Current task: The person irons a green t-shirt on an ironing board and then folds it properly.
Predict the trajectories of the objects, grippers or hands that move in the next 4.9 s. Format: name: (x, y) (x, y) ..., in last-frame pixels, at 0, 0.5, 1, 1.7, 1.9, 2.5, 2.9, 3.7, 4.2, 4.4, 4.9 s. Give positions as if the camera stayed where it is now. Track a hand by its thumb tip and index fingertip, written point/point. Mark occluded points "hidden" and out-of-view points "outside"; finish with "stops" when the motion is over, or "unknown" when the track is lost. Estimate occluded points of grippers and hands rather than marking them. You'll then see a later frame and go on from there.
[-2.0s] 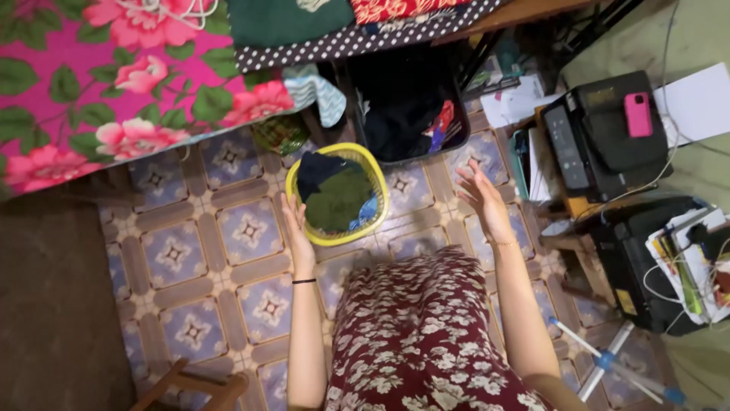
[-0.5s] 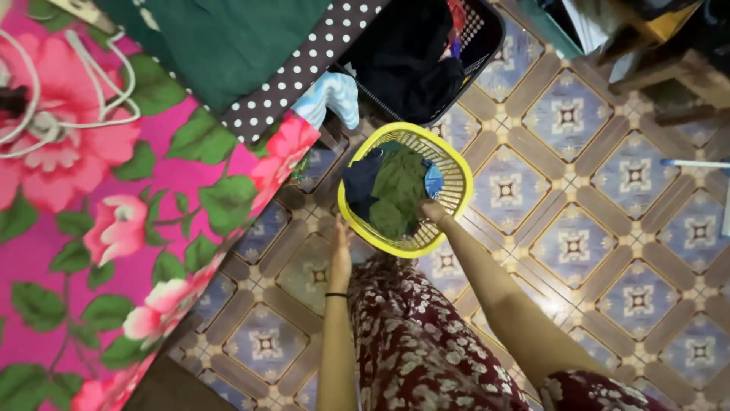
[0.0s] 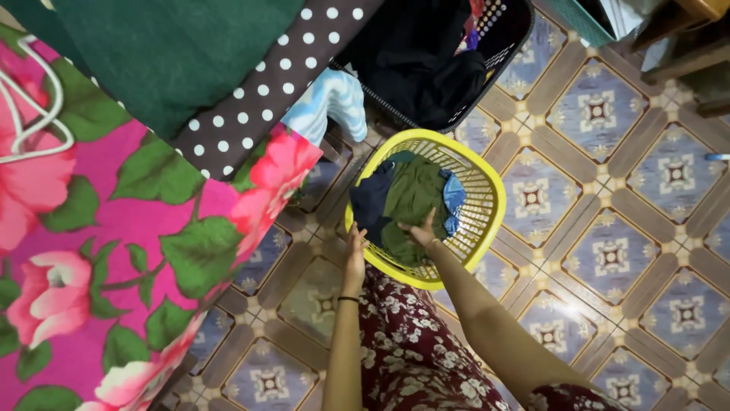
olive green t-shirt: (413, 208) (438, 196) (443, 229) (173, 293) outside (166, 256) (206, 263) (99, 334) (201, 274) (185, 283) (182, 286)
left hand: (356, 235)/(354, 221) (413, 231)/(391, 211) (368, 243)/(370, 199) outside outside (132, 349)/(131, 356) (70, 338)/(59, 357) outside outside outside outside
right hand: (399, 223)/(435, 207) (472, 239)/(462, 229) (522, 279)/(509, 202) (148, 372)/(112, 333) outside (200, 251)/(175, 213) (247, 203)/(249, 189) (131, 208)/(99, 209) (277, 197)/(290, 197) (276, 172)/(285, 161) (246, 205)/(248, 190)

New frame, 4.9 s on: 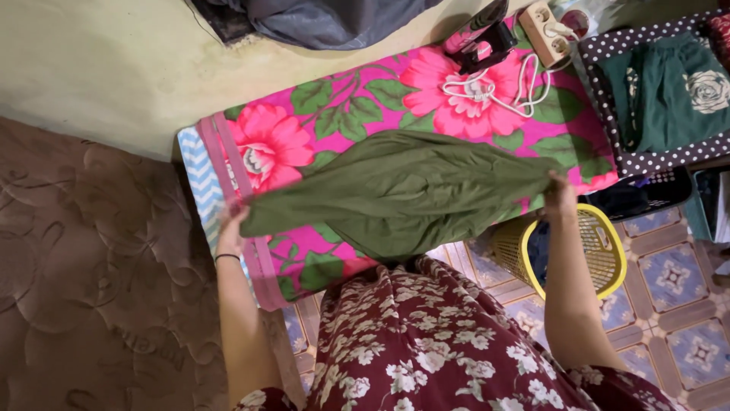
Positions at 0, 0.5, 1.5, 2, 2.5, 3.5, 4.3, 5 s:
olive green t-shirt: (401, 192) (394, 196) (394, 197) (398, 207) (400, 206) (400, 208) (400, 187) (328, 221)
left hand: (246, 207)/(232, 200) (347, 197)/(353, 194) (311, 132)/(307, 140) (376, 175)/(358, 137) (376, 162)/(374, 160) (350, 201)/(354, 188) (340, 145)/(340, 132) (281, 211)/(282, 202)
right hand: (550, 170)/(544, 165) (442, 184)/(439, 173) (468, 138)/(465, 130) (439, 161)/(431, 150) (454, 160)/(448, 149) (470, 172)/(474, 173) (510, 117)/(507, 115) (372, 245)/(379, 234)

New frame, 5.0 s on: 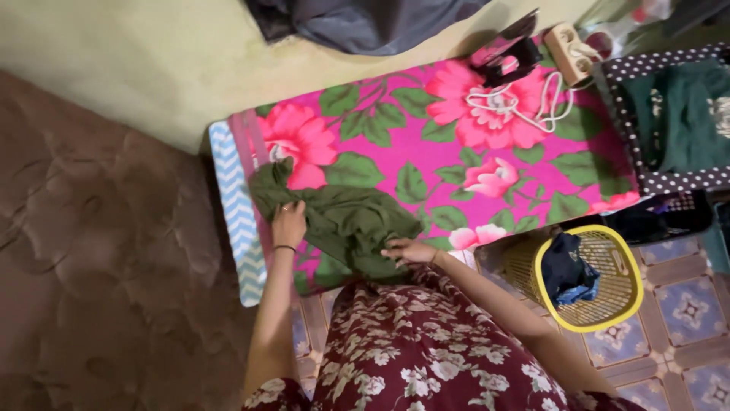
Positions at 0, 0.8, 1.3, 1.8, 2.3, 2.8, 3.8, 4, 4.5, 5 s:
olive green t-shirt: (344, 226) (398, 157) (376, 167) (378, 169) (366, 154) (378, 160) (362, 159) (369, 158) (364, 163) (362, 167)
black clothes iron with white cord: (505, 54) (505, 54) (505, 54) (505, 54) (505, 54) (505, 54) (503, 72) (510, 75) (458, 163) (439, 164)
left hand: (299, 213)/(301, 204) (374, 70)/(373, 65) (361, 130)/(347, 120) (391, 143)/(381, 137) (397, 178)/(411, 156) (411, 158)/(409, 154) (424, 143)/(421, 107) (415, 164)/(402, 120) (401, 184)/(392, 135) (395, 188)/(388, 138)
right hand: (386, 252)/(393, 242) (540, 128)/(530, 126) (459, 177)/(463, 177) (450, 174)/(454, 177) (473, 143)/(471, 141) (474, 157)/(469, 167) (503, 69)/(513, 61) (510, 75)/(515, 68) (452, 140)/(468, 143) (433, 141)/(448, 151)

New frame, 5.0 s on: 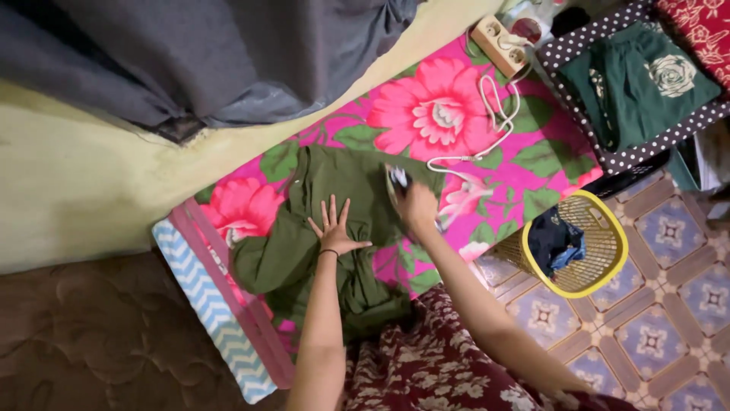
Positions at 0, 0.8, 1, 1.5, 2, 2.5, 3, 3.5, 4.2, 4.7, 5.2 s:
olive green t-shirt: (331, 234) (328, 235) (328, 236) (331, 235) (327, 233) (329, 236) (330, 234) (332, 235) (348, 247) (361, 272) (380, 297)
black clothes iron with white cord: (406, 200) (404, 191) (411, 182) (441, 164) (436, 186) (408, 210) (401, 193) (428, 178) (493, 172) stops
left hand: (370, 245)/(348, 196) (368, 249)/(346, 201) (368, 250)/(346, 201) (369, 249)/(347, 200) (368, 249)/(346, 200) (368, 249)/(346, 200) (370, 246)/(347, 198) (372, 247)/(350, 199) (314, 232)/(299, 218) (310, 257)/(297, 246) (348, 289)/(340, 271)
right hand: (395, 191)/(412, 196) (388, 184)/(406, 186) (396, 170)/(413, 175) (419, 176)/(435, 161) (418, 202)/(418, 179) (397, 203)/(411, 209) (386, 183)/(405, 191) (412, 167)/(430, 172) (405, 203)/(412, 178) (421, 241)/(422, 233) (400, 246)/(375, 235)

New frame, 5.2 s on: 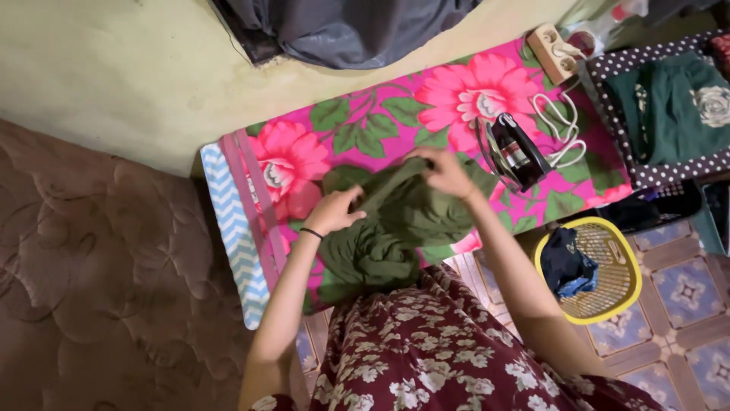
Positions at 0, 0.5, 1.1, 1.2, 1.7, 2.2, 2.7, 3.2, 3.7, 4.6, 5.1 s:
olive green t-shirt: (394, 223) (450, 227) (444, 222) (438, 218) (439, 210) (441, 221) (442, 215) (458, 202) (445, 170) (420, 188) (420, 166)
left hand: (365, 212)/(361, 195) (426, 215)/(435, 198) (368, 206)/(359, 203) (374, 207)/(365, 193) (362, 215)/(363, 211) (386, 211)/(372, 221) (382, 194)/(377, 192) (383, 151)/(381, 130) (369, 106)/(363, 108) (345, 175)/(344, 174) (362, 137)/(358, 121)
right hand: (423, 175)/(403, 160) (518, 208)/(497, 194) (499, 202)/(498, 191) (487, 202)/(486, 186) (512, 208)/(509, 201) (463, 224)/(464, 212) (456, 213)/(458, 209) (484, 170)/(481, 165) (470, 161)/(475, 155) (416, 208)/(414, 190) (506, 136)/(529, 150)

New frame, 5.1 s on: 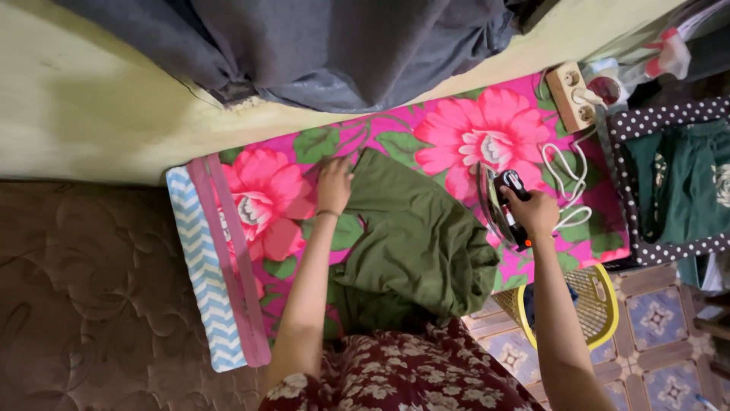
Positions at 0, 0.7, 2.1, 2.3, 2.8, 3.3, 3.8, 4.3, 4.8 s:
olive green t-shirt: (408, 237) (408, 245) (416, 234) (416, 234) (416, 234) (416, 234) (416, 234) (416, 234) (431, 224)
black clothes iron with white cord: (508, 205) (461, 189) (388, 182) (394, 148) (386, 179) (385, 157) (429, 138) (567, 110) (582, 98)
left hand: (352, 176)/(349, 159) (347, 202)/(330, 199) (286, 178)/(307, 212) (286, 176)/(306, 209) (287, 172)/(305, 208) (284, 169)/(302, 204) (280, 169)/(301, 202) (365, 158)/(359, 171) (445, 170)/(445, 165)
right hand: (502, 191)/(524, 205) (450, 195)/(474, 181) (398, 192)/(397, 180) (401, 171)/(397, 157) (393, 203)/(393, 185) (375, 182)/(375, 158) (408, 153)/(426, 139) (568, 122)/(589, 124) (559, 118)/(571, 115)

